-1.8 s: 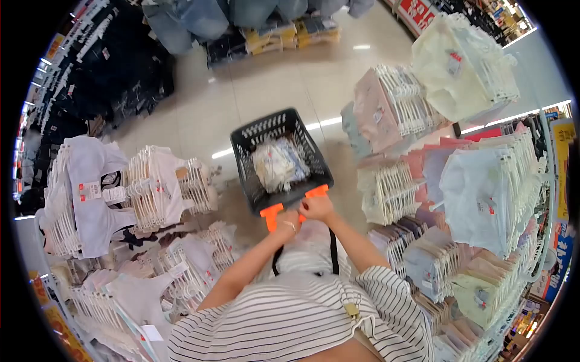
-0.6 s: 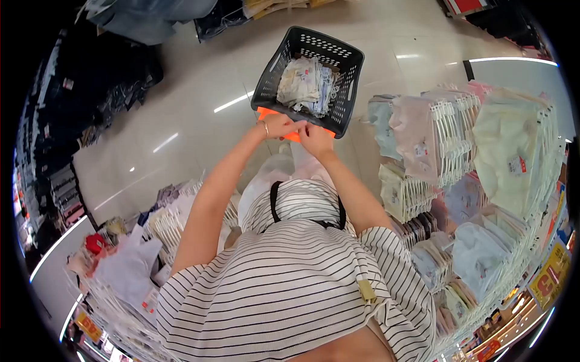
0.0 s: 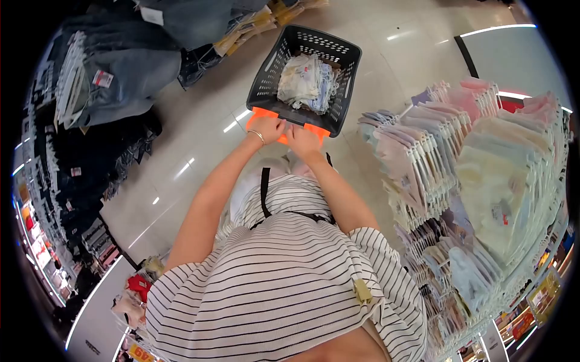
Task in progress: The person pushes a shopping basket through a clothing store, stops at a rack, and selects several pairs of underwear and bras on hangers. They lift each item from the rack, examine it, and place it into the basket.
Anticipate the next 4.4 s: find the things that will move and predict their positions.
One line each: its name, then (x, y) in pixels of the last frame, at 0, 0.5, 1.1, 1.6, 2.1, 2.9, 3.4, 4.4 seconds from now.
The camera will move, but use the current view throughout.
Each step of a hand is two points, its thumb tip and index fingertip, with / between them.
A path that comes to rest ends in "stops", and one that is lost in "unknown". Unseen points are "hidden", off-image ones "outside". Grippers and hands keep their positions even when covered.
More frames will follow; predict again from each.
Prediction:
black shopping basket with orange handle: (304, 81) (325, 35) outside outside (451, 7) (474, 28) (491, 46) (497, 56)
cream underwear on a white hanger: (298, 80) (319, 31) outside outside (449, 3) (472, 22) (489, 42) (496, 52)
left hand: (284, 123)/(277, 129) (303, 66)/(294, 74) outside/(341, 2) outside outside (450, 11)/(448, 9) (471, 29)/(471, 28) (481, 35)/(481, 34)
right hand: (289, 128)/(294, 135) (308, 73)/(312, 83) (350, 4)/(349, 13) outside outside (457, 17)/(453, 20) (480, 35)/(476, 37) (487, 41)/(481, 42)

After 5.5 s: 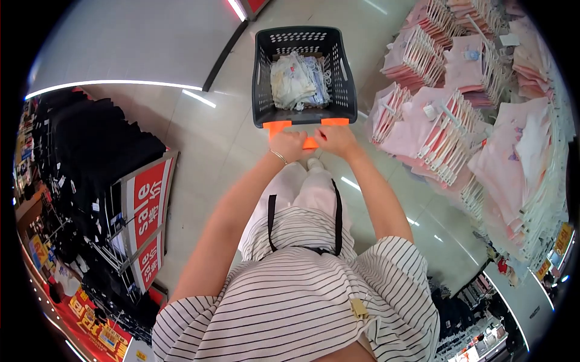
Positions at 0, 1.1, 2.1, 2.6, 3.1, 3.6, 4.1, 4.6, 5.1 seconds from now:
black shopping basket with orange handle: (304, 79) (321, 21) outside outside outside outside outside outside outside
cream underwear on a white hanger: (292, 81) (316, 20) outside outside outside outside outside outside outside
left hand: (312, 150)/(298, 141) (294, 83)/(284, 69) (316, 20)/(309, 10) outside outside outside outside outside outside
right hand: (318, 134)/(323, 136) (305, 67)/(308, 74) (326, 4)/(329, 12) outside outside outside outside outside outside

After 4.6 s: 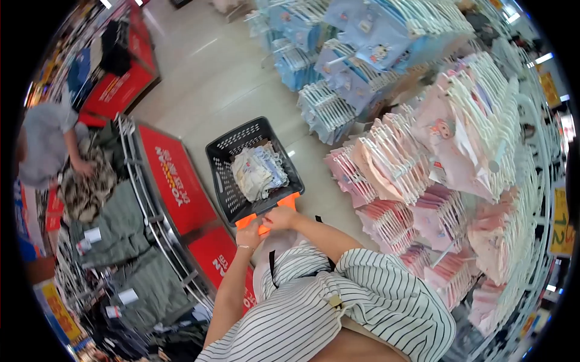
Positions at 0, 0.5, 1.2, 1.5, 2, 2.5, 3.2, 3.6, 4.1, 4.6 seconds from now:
black shopping basket with orange handle: (255, 172) (242, 147) (231, 94) (228, 76) (221, 51) (218, 30) (218, 6) outside outside outside
cream underwear on a white hanger: (252, 174) (246, 148) (238, 95) (234, 77) (228, 52) (224, 32) (220, 7) outside outside outside
left hand: (269, 232)/(258, 226) (249, 198)/(237, 194) (225, 139)/(214, 137) (220, 117)/(209, 115) (211, 82)/(201, 81) (203, 53)/(196, 52) (201, 24)/(196, 22) (206, 9)/(202, 7) outside outside
right hand: (266, 222)/(272, 222) (245, 189)/(252, 189) (221, 124)/(230, 128) (216, 103)/(225, 107) (208, 68)/(214, 72) (202, 42)/(207, 46) (202, 15)/(206, 20) (208, 1)/(210, 5) outside outside

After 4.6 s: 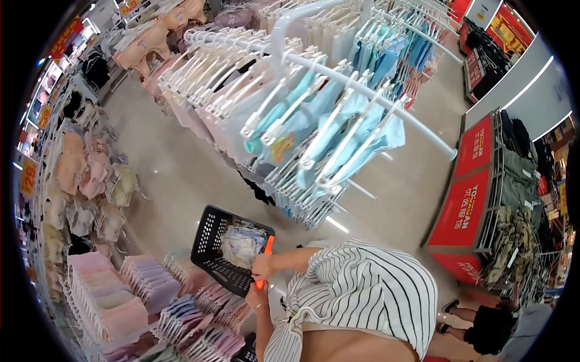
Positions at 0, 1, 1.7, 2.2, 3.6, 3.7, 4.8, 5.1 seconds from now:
black shopping basket with orange handle: (233, 249) (181, 190) (178, 151) (187, 128) (212, 92) (213, 90) (240, 74) (246, 71)
cream underwear on a white hanger: (239, 248) (183, 191) (176, 155) (185, 131) (207, 93) (208, 91) (238, 74) (244, 71)
left hand: (264, 280)/(256, 289) (182, 241)/(174, 237) (164, 191)/(160, 183) (169, 164)/(166, 158) (193, 119)/(195, 114) (192, 118)/(194, 113) (217, 93)/(217, 90) (223, 88)/(223, 86)
right hand: (254, 277)/(262, 272) (172, 237)/(182, 231) (156, 188)/(168, 184) (162, 160)/(172, 159) (188, 110)/(198, 113) (188, 107)/(198, 111) (214, 86)/(223, 90) (221, 81)/(228, 85)

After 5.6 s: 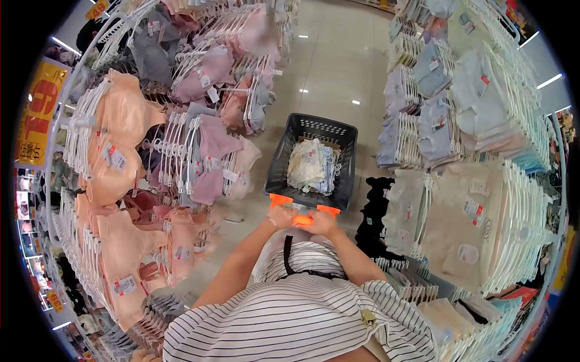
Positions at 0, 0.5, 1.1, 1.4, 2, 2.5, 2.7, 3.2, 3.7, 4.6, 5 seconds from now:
black shopping basket with orange handle: (312, 163) (310, 130) (316, 100) (323, 82) (336, 59) (336, 48) (335, 46) (335, 32) (334, 23) (346, 12) (352, 4)
cream underwear on a white hanger: (306, 165) (304, 138) (310, 111) (316, 95) (330, 74) (329, 64) (328, 60) (328, 47) (326, 38) (340, 26) (347, 16)
left hand: (297, 222)/(293, 214) (302, 198)/(297, 191) (311, 171)/(304, 163) (313, 154)/(308, 146) (316, 122)/(311, 116) (318, 105)/(313, 101) (320, 101)/(315, 96) (329, 84)/(323, 78) (329, 70)/(325, 66) (330, 50)/(325, 45) (330, 36)/(325, 31)
right hand: (298, 227)/(311, 219) (303, 201)/(316, 194) (312, 170)/(324, 165) (316, 150)/(327, 149) (317, 118)/(328, 120) (320, 104)/(329, 106) (322, 102)/(331, 102) (333, 78)/(341, 79) (333, 64)/(342, 66) (333, 45)/(340, 49) (334, 24)/(341, 30)

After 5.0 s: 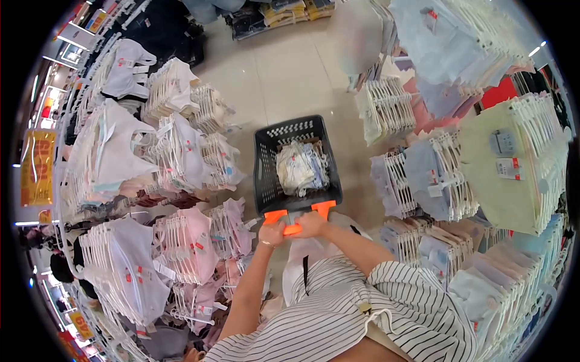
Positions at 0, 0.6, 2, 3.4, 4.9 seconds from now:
black shopping basket with orange handle: (297, 166) (274, 107) (288, 80) (316, 69) (316, 69)
cream underwear on a white hanger: (295, 167) (271, 114) (285, 102) (387, 59) (430, 80)
left hand: (292, 233)/(281, 228) (281, 165)/(272, 159) (294, 109)/(290, 112) (387, 59)/(387, 56) (381, 69)/(379, 72)
right hand: (292, 238)/(303, 227) (277, 158)/(290, 154) (314, 110)/(314, 112) (443, 113)/(444, 112) (449, 98)/(458, 100)

